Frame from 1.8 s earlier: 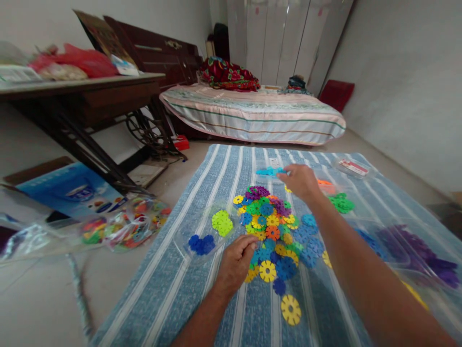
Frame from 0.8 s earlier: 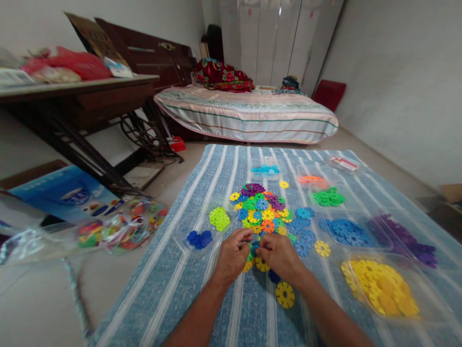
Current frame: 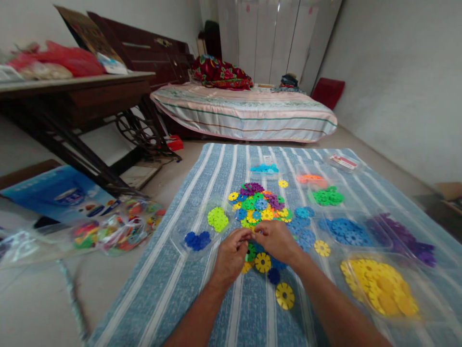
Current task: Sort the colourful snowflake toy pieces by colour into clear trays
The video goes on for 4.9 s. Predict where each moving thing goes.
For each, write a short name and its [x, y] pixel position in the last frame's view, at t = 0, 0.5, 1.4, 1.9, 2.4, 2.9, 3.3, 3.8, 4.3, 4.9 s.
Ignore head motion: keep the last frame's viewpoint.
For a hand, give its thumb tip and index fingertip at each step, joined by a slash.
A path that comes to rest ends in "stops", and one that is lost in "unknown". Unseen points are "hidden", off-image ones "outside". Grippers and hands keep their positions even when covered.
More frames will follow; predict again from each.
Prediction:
yellow snowflake piece: [245, 266] [245, 266] [245, 266] [245, 266] [245, 266] [250, 264] [286, 261] [333, 257] hidden hidden
left hand: [246, 243]/[253, 232] [248, 241]/[252, 230] [250, 239]/[254, 233] [251, 239]/[254, 234] [251, 240]/[255, 235] [250, 238]/[254, 232] [250, 238]/[253, 232] [251, 239]/[255, 234] [252, 240]/[255, 235] [253, 260]/[253, 254]
right hand: [254, 233]/[253, 237] [257, 244]/[255, 249] [266, 265]/[268, 260] [274, 264]/[275, 268] [366, 278]/[369, 287] [252, 272]/[254, 263] [254, 266]/[252, 267] [333, 266]/[336, 273] [298, 279]/[300, 285] [278, 281]/[276, 276]

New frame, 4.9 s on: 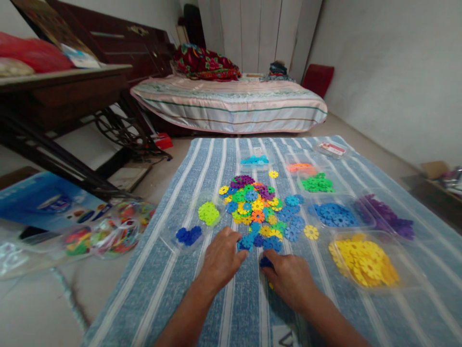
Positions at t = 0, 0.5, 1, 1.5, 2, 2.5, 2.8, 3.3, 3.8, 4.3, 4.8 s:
dark blue snowflake piece: [266, 262] [267, 264] [270, 264] [270, 268] [253, 251] hidden hidden hidden hidden hidden hidden
dark blue snowflake piece: [258, 241] [258, 241] [258, 241] [258, 241] [258, 241] [258, 241] [258, 241] [260, 239] [211, 222] hidden hidden
left hand: [243, 250]/[243, 245] [244, 253]/[247, 247] [241, 253]/[240, 256] [268, 268]/[264, 271] [248, 251]/[250, 251] [184, 224]/[188, 226] [229, 227]/[230, 232] [259, 244]/[261, 239] [213, 219]/[216, 223] [222, 234]/[225, 233] [250, 252]/[247, 243]
right hand: [269, 268]/[266, 264] [268, 266]/[266, 265] [269, 261]/[273, 269] [270, 262]/[273, 273] [275, 253]/[277, 266] [275, 251]/[278, 265] [275, 251]/[279, 264] [276, 248]/[278, 261] [276, 250]/[278, 261] stops

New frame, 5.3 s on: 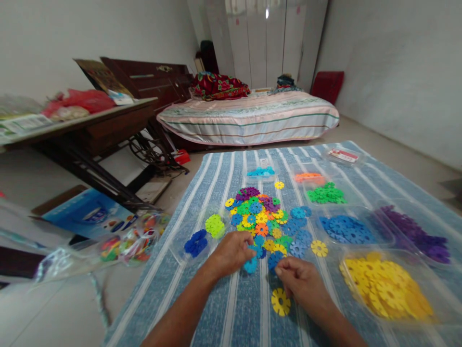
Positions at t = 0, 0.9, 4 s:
left hand: [252, 254]/[252, 251] [254, 219]/[256, 220] unknown

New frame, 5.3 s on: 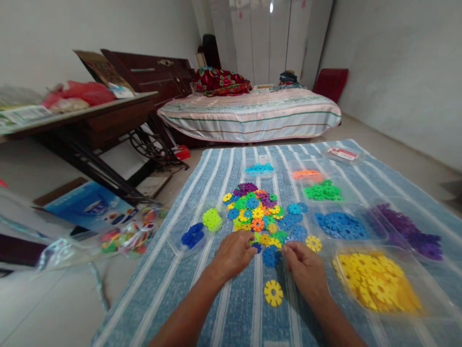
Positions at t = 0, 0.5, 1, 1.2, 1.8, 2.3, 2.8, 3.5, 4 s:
dark blue snowflake piece: [256, 248] [256, 250] [202, 232] hidden hidden hidden hidden hidden hidden
blue snowflake piece: [271, 255] [271, 255] [271, 255] [271, 255] [271, 255] [266, 253] [258, 254] hidden hidden
blue snowflake piece: hidden hidden hidden hidden hidden [271, 255] [271, 255] [271, 255] [266, 246]
left hand: [253, 249]/[252, 250] [254, 255]/[254, 252] [202, 227]/[205, 231] [188, 230]/[191, 236] [272, 263]/[271, 251] [267, 258]/[265, 254] [256, 253]/[256, 253] [271, 246]/[269, 247] [264, 246]/[262, 249]

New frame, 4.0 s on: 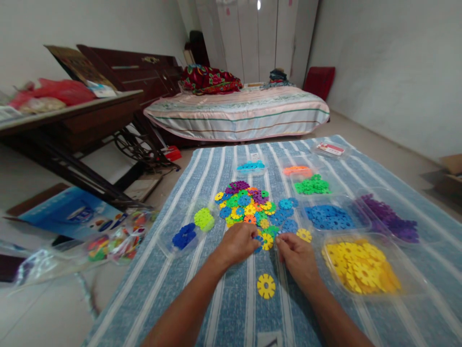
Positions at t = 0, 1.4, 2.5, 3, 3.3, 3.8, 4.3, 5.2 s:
yellow snowflake piece: [266, 241] [266, 241] [266, 241] [266, 241] [267, 242] [316, 229] hidden hidden
green snowflake piece: hidden hidden hidden hidden hidden hidden [266, 235] [219, 219]
left hand: [257, 243]/[254, 246] [254, 240]/[257, 243] [305, 223]/[307, 220] [269, 246]/[266, 238] [265, 248]/[264, 239] [306, 235]/[304, 226] [263, 240]/[262, 235] [216, 217]/[220, 220]

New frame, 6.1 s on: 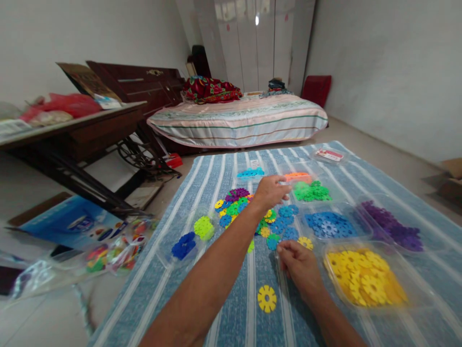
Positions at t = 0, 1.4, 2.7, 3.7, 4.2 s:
green snowflake piece: [273, 242] [273, 242] [273, 242] [291, 200] hidden
left hand: [287, 191]/[286, 185] [263, 221]/[261, 224] [265, 243]/[266, 241] [286, 200]/[288, 196] [278, 225]/[279, 226]
right hand: [278, 247]/[276, 254] [282, 241]/[280, 248] [283, 240]/[282, 247] [282, 240]/[280, 248] [286, 238]/[284, 247]

